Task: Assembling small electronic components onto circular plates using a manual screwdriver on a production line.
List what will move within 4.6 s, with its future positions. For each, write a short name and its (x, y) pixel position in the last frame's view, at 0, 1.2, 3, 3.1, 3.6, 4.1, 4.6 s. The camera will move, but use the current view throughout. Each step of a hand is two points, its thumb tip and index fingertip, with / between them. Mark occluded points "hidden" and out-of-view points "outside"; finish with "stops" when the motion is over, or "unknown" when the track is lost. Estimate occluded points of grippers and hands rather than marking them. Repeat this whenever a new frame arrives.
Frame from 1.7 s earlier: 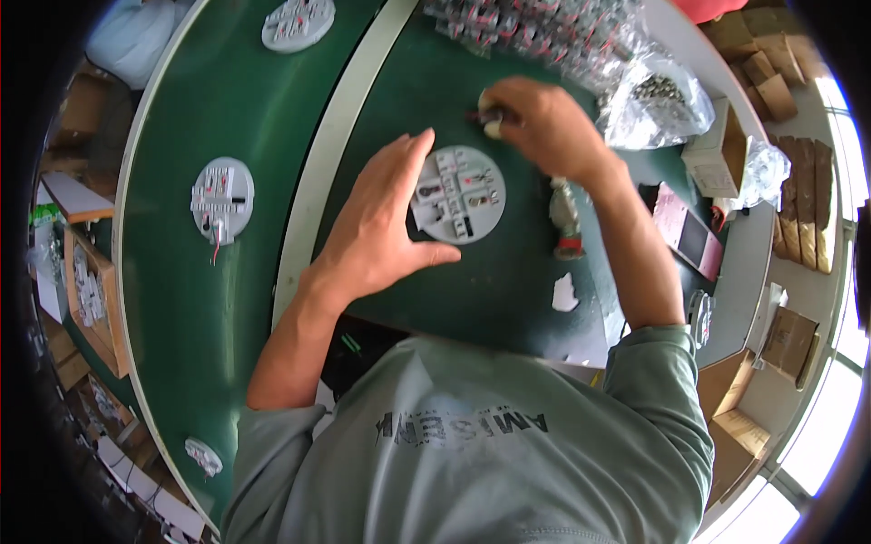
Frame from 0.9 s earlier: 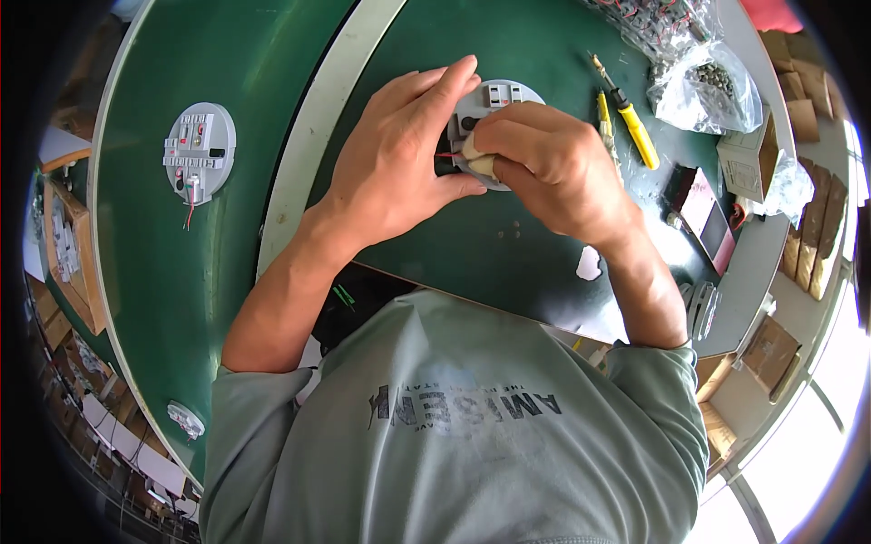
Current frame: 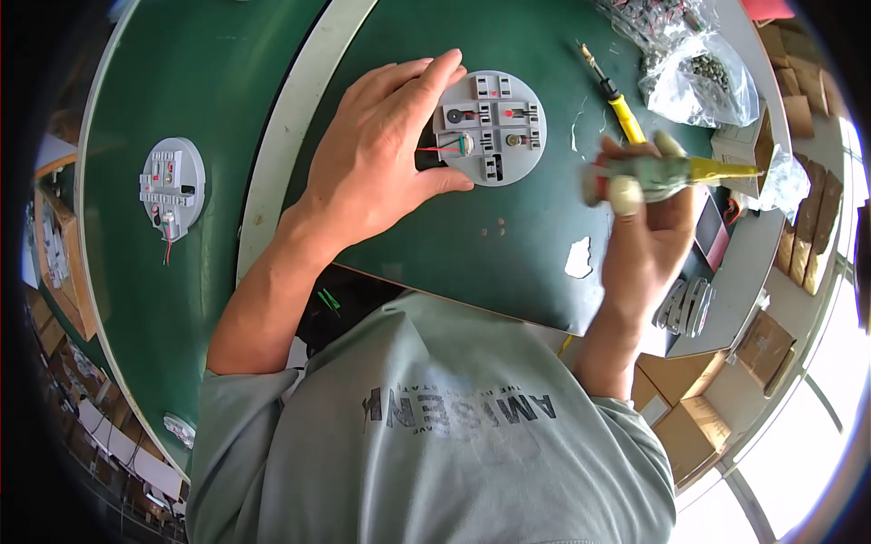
round grey plastic plate: (490, 128) (504, 93) (563, 60) (564, 60) (576, 43) (584, 47) outside
tape-wrapped yellow tool with red band: (660, 175) (586, 133) (632, 80) stops
left hand: (450, 176)/(466, 52) (450, 141)/(487, 26) (512, 122)/(551, 8) (512, 122)/(551, 6) (554, 76)/(559, 45) (571, 90)/(581, 48) outside
right hand: (618, 179)/(643, 136) (523, 121)/(568, 87) (697, 46)/(705, 48) (696, 45)/(704, 47) (699, 36)/(709, 42) (709, 49)/(711, 49) (714, 41)/(713, 42)

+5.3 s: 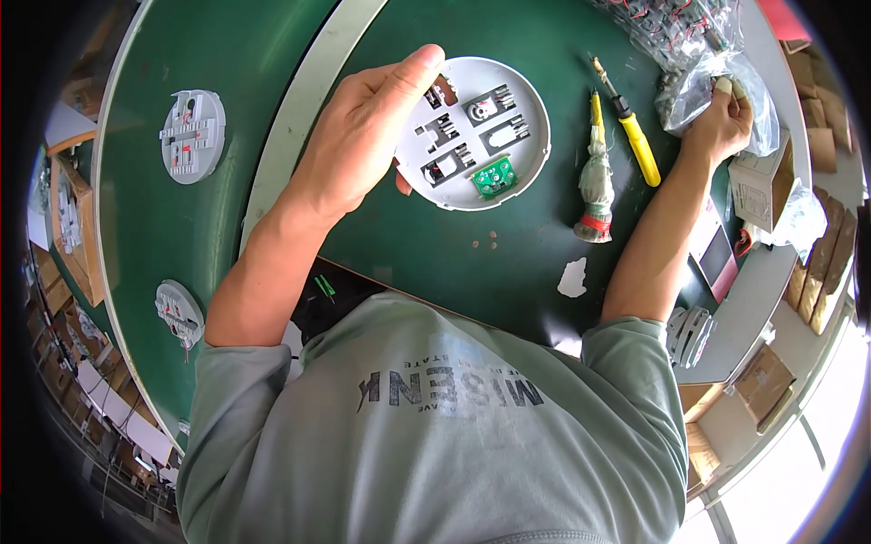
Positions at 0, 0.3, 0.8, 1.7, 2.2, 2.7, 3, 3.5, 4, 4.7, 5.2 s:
round grey plastic plate: (472, 133) (476, 126) (484, 109) (471, 105) (381, 23) (179, 46) stops
round grey plastic plate: (193, 136) (193, 136) (193, 136) (193, 136) (193, 136) (162, 229) (179, 212) (509, 94) (502, 91) stops
left hand: (426, 46)/(455, 114) (430, 41)/(456, 107) (430, 28)/(454, 93) (438, 24)/(459, 87) outside/(402, 16) (179, 132)/(172, 123) (167, 170)/(170, 168) (431, 69)/(429, 57) (445, 100)/(437, 36) (480, 153)/(478, 37) (487, 153)/(482, 40)
right hand: (722, 81)/(727, 81) (722, 78)/(729, 79) (723, 74)/(729, 73) (722, 77)/(727, 78) (719, 89)/(725, 88) (718, 73)/(726, 75) (730, 96)/(734, 94) (561, 116)/(572, 98) (502, 134)/(506, 113) unknown

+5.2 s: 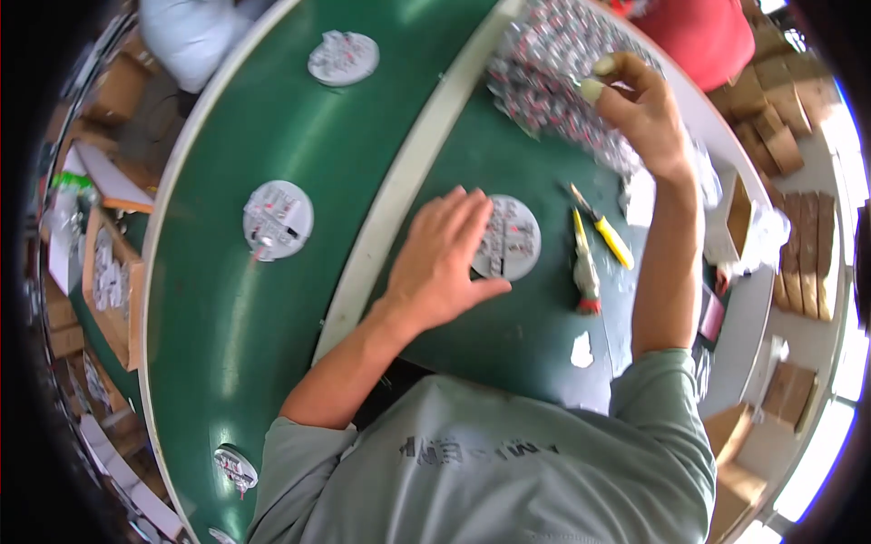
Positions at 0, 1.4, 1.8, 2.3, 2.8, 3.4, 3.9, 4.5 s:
round grey plastic plate: (502, 238) (522, 231) (521, 221) (507, 238) (512, 231) (513, 229) (517, 219) (522, 207)
tape-wrapped yellow tool with red band: (585, 268) (585, 268) (585, 268) (608, 257) (630, 246) (566, 219) (557, 227) (598, 220)
small motor with red and black wires: (596, 79) (538, 301) (499, 254) (493, 236) stops
left hand: (500, 281)/(486, 202) (498, 269)/(509, 196) (500, 270)/(512, 197) (481, 275)/(484, 187) (482, 267)/(487, 183) (486, 254)/(491, 177) unknown
right hand: (583, 93)/(593, 83) (543, 308)/(546, 287) (523, 261)/(515, 246) (523, 252)/(522, 228) (599, 261)/(609, 230) (529, 227)/(539, 197) (531, 228)/(545, 200) (648, 209)/(656, 200)

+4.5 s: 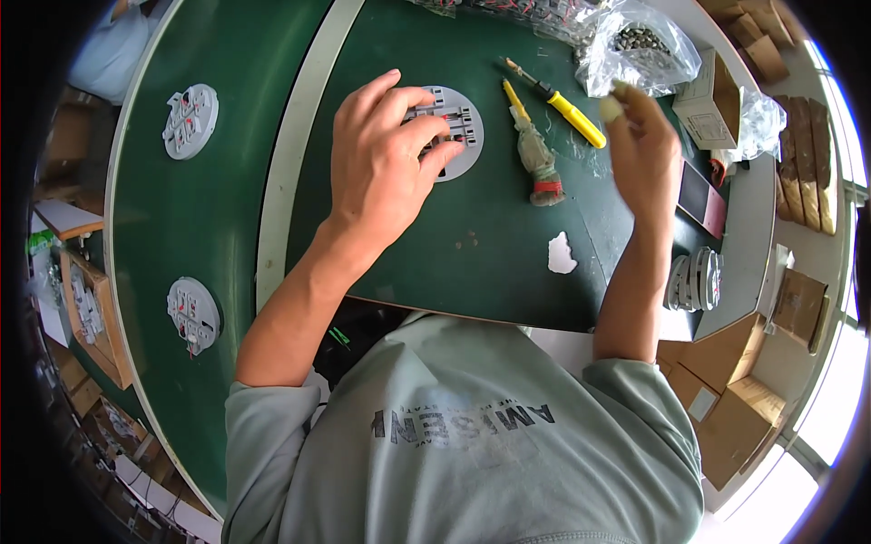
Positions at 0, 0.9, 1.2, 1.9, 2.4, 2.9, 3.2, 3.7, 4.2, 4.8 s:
round grey plastic plate: (441, 133) (448, 116) (425, 80) (409, 115) (412, 108) (414, 101) (277, 9) (235, 48) stops
round grey plastic plate: (191, 121) (191, 121) (191, 121) (191, 121) (191, 121) (191, 121) (191, 121) (188, 177) (423, 90) (444, 93)
left hand: (446, 148)/(440, 125) (434, 169)/(430, 92) (413, 102)/(393, 99) (385, 64)/(379, 127) (378, 58)/(373, 124) (387, 54)/(379, 113) (288, 20)/(274, 34) (175, 146)/(173, 147) (379, 83)/(393, 63) (402, 102)/(410, 70)
right hand: (608, 104)/(618, 90) (628, 32)/(633, 33) (641, 29)/(648, 29) (644, 31)/(650, 31) (644, 31)/(649, 32) (639, 35)/(647, 31) (650, 46)/(656, 41) (644, 39)/(648, 38) (589, 44)/(592, 35) (463, 127)/(459, 105)

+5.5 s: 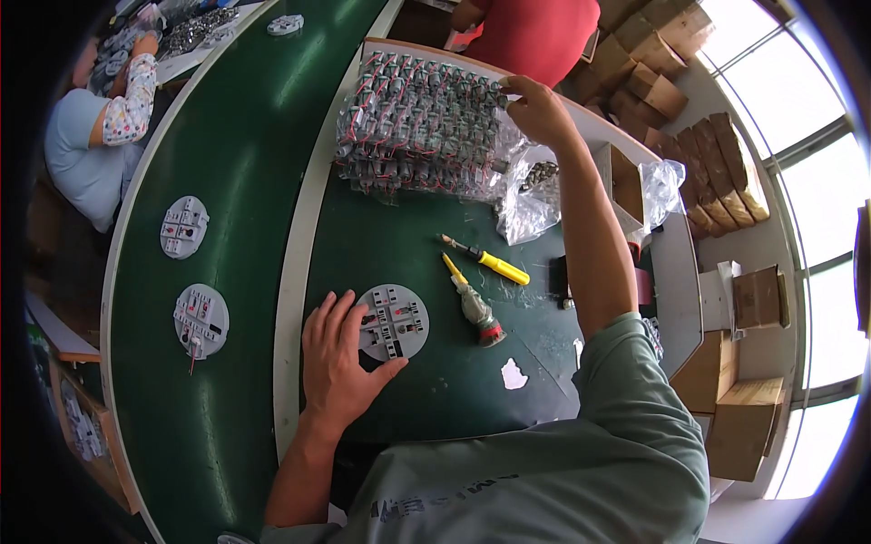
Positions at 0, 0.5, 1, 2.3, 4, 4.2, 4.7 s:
round grey plastic plate: (391, 322) (392, 312) (399, 303) (392, 290) (384, 267) stops
tape-wrapped yellow tool with red band: (474, 305) (474, 305) (474, 305) (474, 305) (486, 248) (441, 251) (437, 260)
small motor with red and black wires: (501, 90) (515, 96) (535, 109) (431, 346) (367, 272) stops
left hand: (398, 361)/(362, 308) (396, 352)/(363, 296) (400, 339)/(363, 286) (407, 357)/(406, 350) (376, 304)/(355, 235) (371, 302)/(353, 235) (377, 292)/(359, 231)
right hand: (514, 102)/(506, 81) (517, 109)/(510, 93) (533, 120)/(523, 107) (444, 353)/(433, 338) (472, 279)/(484, 253) (411, 256)/(424, 230) (392, 266)/(399, 239)

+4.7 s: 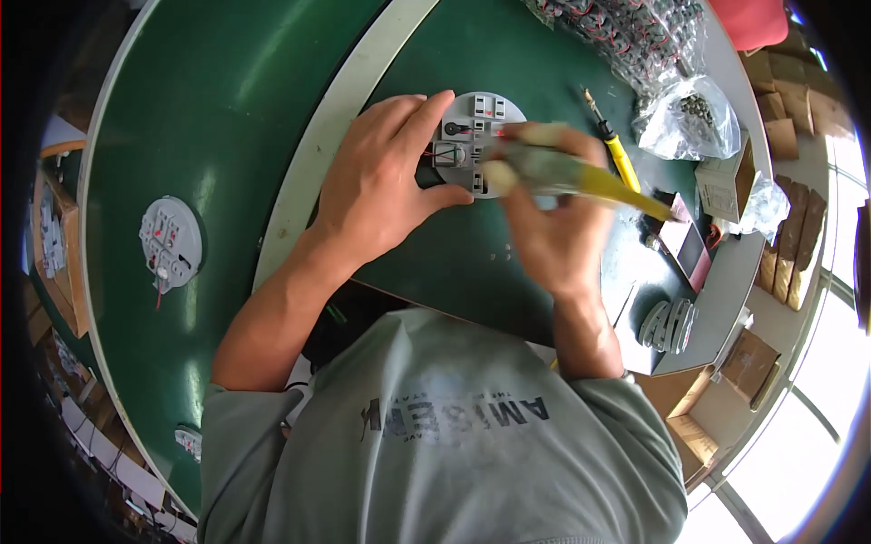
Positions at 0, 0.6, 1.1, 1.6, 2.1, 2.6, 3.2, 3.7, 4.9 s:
round grey plastic plate: (479, 144) (474, 128) (498, 122) (502, 117) (496, 112) (474, 97) (467, 94) (461, 90) outside
tape-wrapped yellow tool with red band: (565, 174) (536, 143) (573, 153) stops
left hand: (450, 177)/(456, 85) (448, 174)/(449, 83) (497, 145)/(499, 116) (490, 134)/(499, 90) (464, 163)/(498, 77) (450, 26)/(412, 86) (451, 19)/(408, 84) (442, 16)/(399, 81) outside
right hand: (498, 160)/(527, 124) (497, 151)/(524, 116) (594, 186)/(609, 165) (671, 87)/(675, 85) (680, 86)/(687, 85) (687, 85)/(693, 85) (689, 81)/(693, 80) (687, 80)/(689, 76) (683, 95)/(685, 93)

